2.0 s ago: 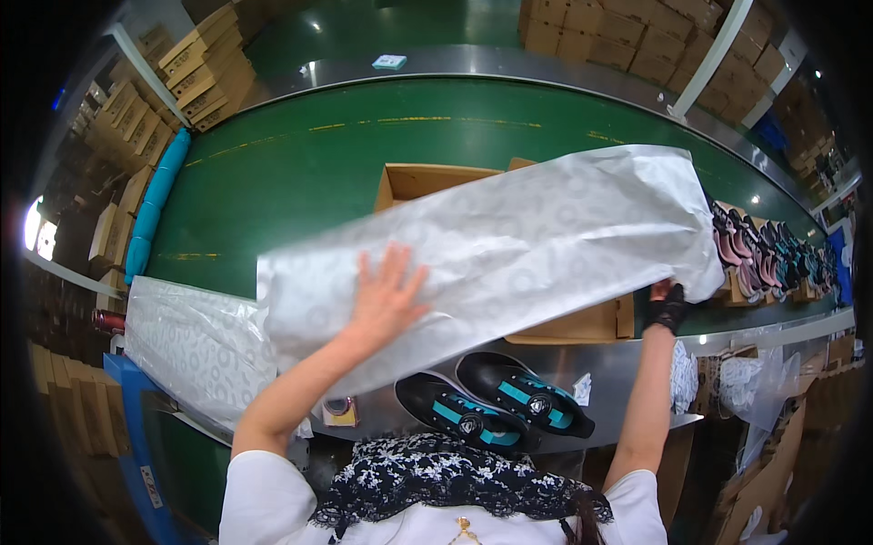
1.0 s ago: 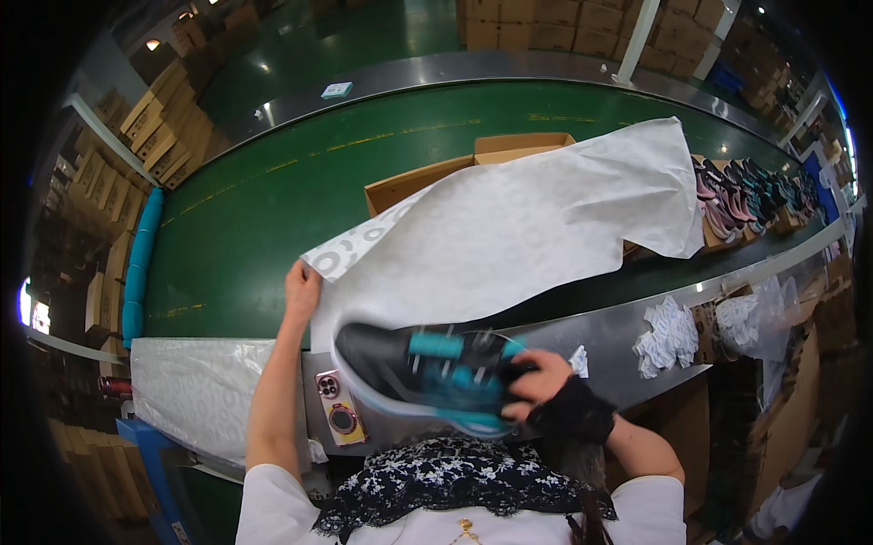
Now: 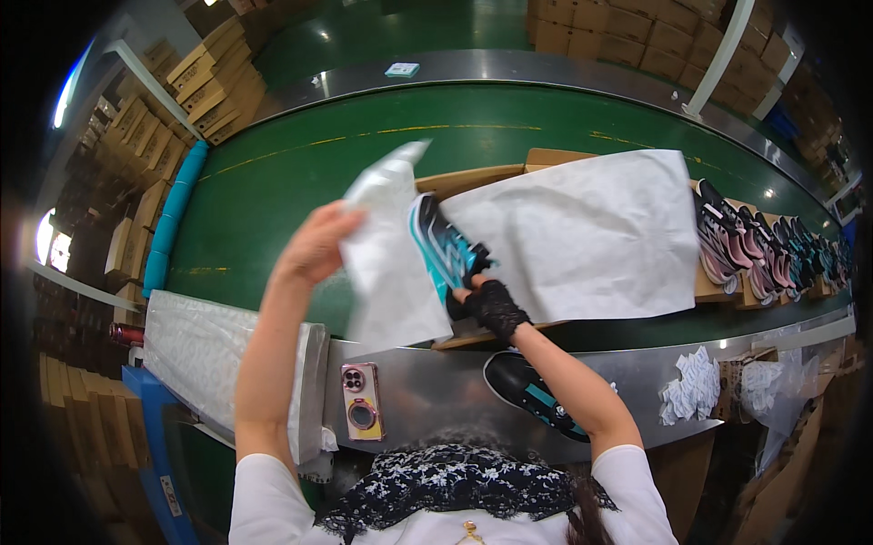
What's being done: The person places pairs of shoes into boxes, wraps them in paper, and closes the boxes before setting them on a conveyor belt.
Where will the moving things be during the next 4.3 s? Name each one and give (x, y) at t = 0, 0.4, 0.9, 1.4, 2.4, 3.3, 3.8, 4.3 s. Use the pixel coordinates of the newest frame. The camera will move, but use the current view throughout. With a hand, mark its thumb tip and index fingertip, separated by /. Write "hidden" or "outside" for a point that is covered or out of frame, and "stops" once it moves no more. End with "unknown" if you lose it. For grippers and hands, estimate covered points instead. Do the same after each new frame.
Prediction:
white patterned wrapping paper: (525, 245) (496, 241) (487, 252) (487, 252) hidden hidden hidden hidden
brown cardboard shoebox: (491, 181) (491, 181) (491, 181) (491, 181) (491, 255) (473, 253) (345, 261) (237, 330)
black and teal sneaker: (532, 395) (532, 395) (544, 400) (475, 328) hidden hidden hidden hidden
left hand: (362, 211)/(374, 210) (472, 296)/(467, 264) (514, 413)/(529, 366) (455, 359)/(424, 301) (393, 272)/(411, 280) (387, 272)/(422, 273) (258, 326)/(304, 298) (182, 407)/(220, 372)
right hand: (458, 296)/(473, 296) (567, 316)/(575, 299) (588, 399)/(579, 404) (550, 308)/(546, 317) (539, 330)/(520, 307) outside outside (508, 451)/(488, 437)

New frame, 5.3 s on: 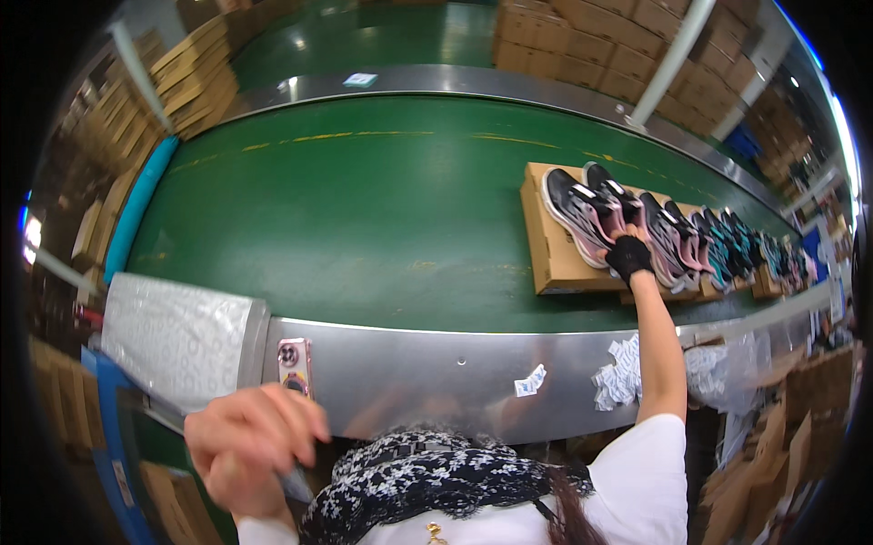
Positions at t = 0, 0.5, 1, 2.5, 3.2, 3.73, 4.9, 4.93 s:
black and pink sneaker: (578, 218) (563, 247) (466, 282) (400, 406) stops
black and pink sneaker: (614, 202) (602, 234) (510, 242) (429, 355) (408, 346) (413, 355) stops
brown cardboard shoebox: (563, 238) (563, 238) (563, 238) (553, 246) (523, 241) (513, 234) (450, 233) (450, 233)
small white desiccant packet: (537, 375) (537, 375) (537, 375) (537, 375) (537, 375) (537, 375) (405, 245) (386, 248)
right hand: (602, 258)/(614, 239) (592, 290)/(608, 268) (523, 317)/(538, 278) (553, 311)/(558, 279) (644, 274)/(635, 262) (650, 255)/(629, 247) (474, 289)/(479, 266) (469, 294)/(470, 272)

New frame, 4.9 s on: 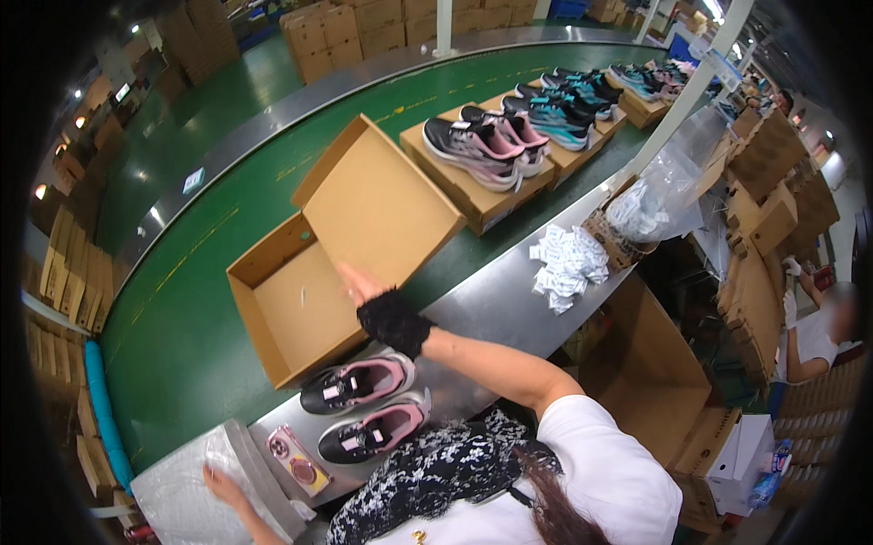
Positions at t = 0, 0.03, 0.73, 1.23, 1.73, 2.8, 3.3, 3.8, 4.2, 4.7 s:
black and pink sneaker: (374, 431) (374, 431) (374, 431) (374, 431) (374, 431) (374, 431) (351, 425) (264, 214) (296, 237) (278, 349)
white patterned wrapping paper: hidden hidden hidden hidden (162, 419) (356, 215) (326, 193) (275, 232) (282, 276) (269, 256)
small white desiccant packet: (303, 296) (291, 310) (291, 310) (291, 310) (291, 310) (291, 310) (291, 310) (291, 310) hidden hidden
left hand: (215, 472)/(207, 466) (216, 486)/(208, 482) (237, 489)/(229, 485) (220, 432)/(210, 423) (128, 422)/(113, 412) (248, 372)/(257, 378) (209, 346)/(215, 357) (193, 363)/(198, 373) (169, 369)/(182, 387) (182, 292)/(206, 289)
right hand: (356, 297)/(346, 276) (354, 304)/(342, 286) (452, 346)/(452, 313) (441, 303)/(439, 271) (346, 314)/(325, 271) (450, 268)/(452, 245) (375, 429)/(344, 405) (300, 227)/(294, 223) (327, 219)/(326, 210) (287, 338)/(277, 308)

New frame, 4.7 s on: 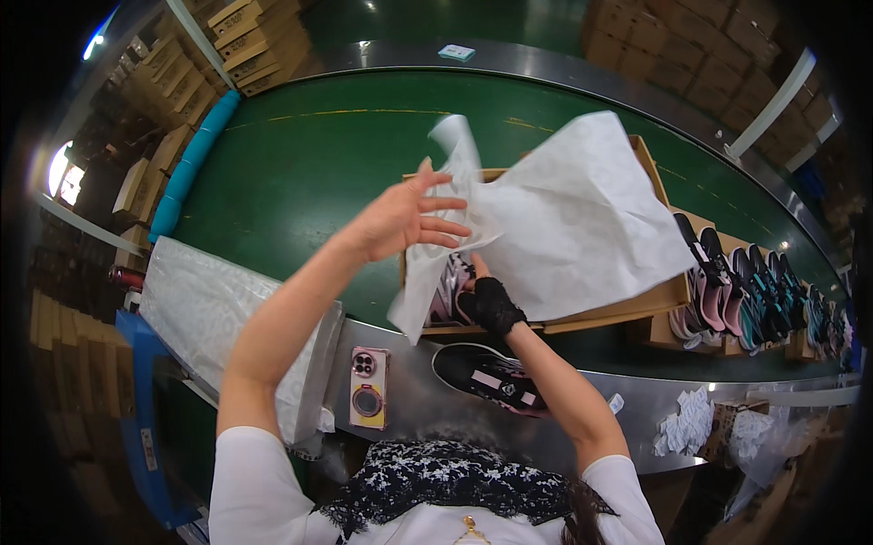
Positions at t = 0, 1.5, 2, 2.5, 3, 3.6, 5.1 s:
black and pink sneaker: (491, 380) (460, 247) hidden hidden hidden hidden hidden
brown cardboard shoebox: (546, 252) (546, 252) (469, 251) (468, 259) (240, 319) (173, 459) (173, 459)
white patterned wrapping paper: (546, 225) (523, 232) hidden hidden hidden hidden hidden
black and pink sneaker: (720, 286) (720, 286) (720, 286) (720, 286) (720, 286) (720, 286) (489, 388)
small white desiccant packet: (615, 403) (615, 403) (615, 403) (615, 403) (611, 399) (607, 395) (481, 368)
left hand: (426, 168)/(446, 185) (453, 236)/(456, 250) (389, 269)/(402, 274) (391, 261)/(424, 267) (201, 401)/(220, 374) (300, 382)/(310, 371) (483, 365)/(483, 355)
right hand: (470, 288)/(483, 253) (533, 348)/(536, 328) (535, 328)/(517, 301) (560, 298)/(541, 250) (574, 374)/(575, 347) (592, 395)/(599, 387) (527, 412)/(533, 393)

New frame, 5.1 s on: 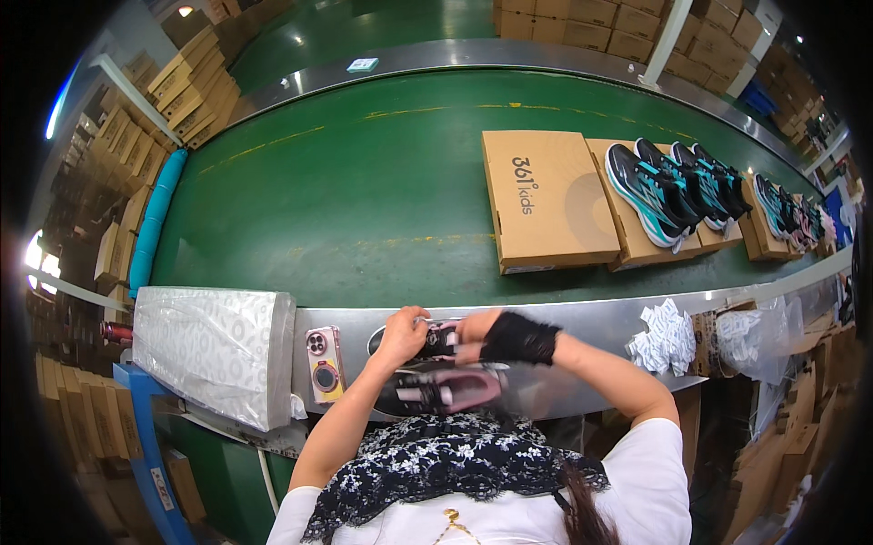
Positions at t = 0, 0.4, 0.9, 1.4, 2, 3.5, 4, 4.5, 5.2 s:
black and pink sneaker: (439, 391) (439, 391) (439, 391) (439, 391) (439, 391) (439, 391) (439, 391) (405, 359) hidden
brown cardboard shoebox: (548, 198) (520, 205) (453, 198) (461, 208) (434, 204) stops
white patterned wrapping paper: hidden hidden hidden hidden hidden (395, 234) (507, 199) (487, 209) (451, 184)
small white desiccant packet: (420, 320) (433, 274) (414, 243) (382, 250) (442, 267) hidden hidden hidden hidden
left hand: (425, 320)/(425, 312) (440, 279)/(439, 266) (418, 258)/(419, 238) (397, 267)/(389, 233) (321, 292)/(309, 278) (447, 255)/(435, 208) (329, 237)/(327, 252) (333, 270)/(337, 269) (398, 239)/(391, 218)
right hand: (473, 354)/(477, 335) (522, 287)/(525, 239) (510, 291)/(524, 243) (613, 247)/(626, 225) (504, 307)/(500, 289) (601, 185)/(610, 190) (651, 269)/(668, 264) (458, 378)/(473, 373) (467, 258)/(474, 233)

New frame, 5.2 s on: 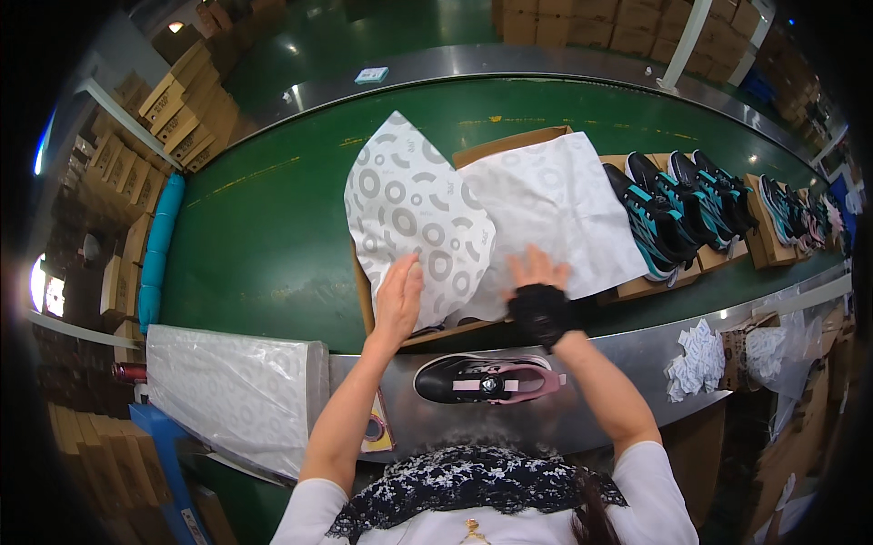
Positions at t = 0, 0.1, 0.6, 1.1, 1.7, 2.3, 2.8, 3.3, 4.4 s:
black and pink sneaker: (487, 380) (487, 380) (485, 379) (421, 291) (447, 253) hidden hidden hidden hidden
brown cardboard shoebox: (464, 245) (464, 245) (464, 245) (464, 245) (480, 220) (404, 255) (406, 310) (512, 387) (248, 544)
white patterned wrapping paper: (491, 225) (490, 226) (486, 242) (486, 242) (486, 242) hidden hidden hidden hidden
left hand: (434, 284)/(422, 258) (449, 288)/(434, 258) (465, 398)/(452, 351) (415, 329)/(395, 300) (386, 277)/(400, 277) (349, 286)/(377, 281) (350, 366)/(379, 345) (461, 438)/(455, 403) (262, 516)/(274, 492)
right hand: (506, 297)/(511, 270) (552, 298)/(559, 275) (541, 368)/(538, 356) (501, 363)/(493, 338) (513, 296)/(525, 271) (479, 291)/(450, 270) (514, 374)/(474, 352) (425, 305)/(455, 293) outside

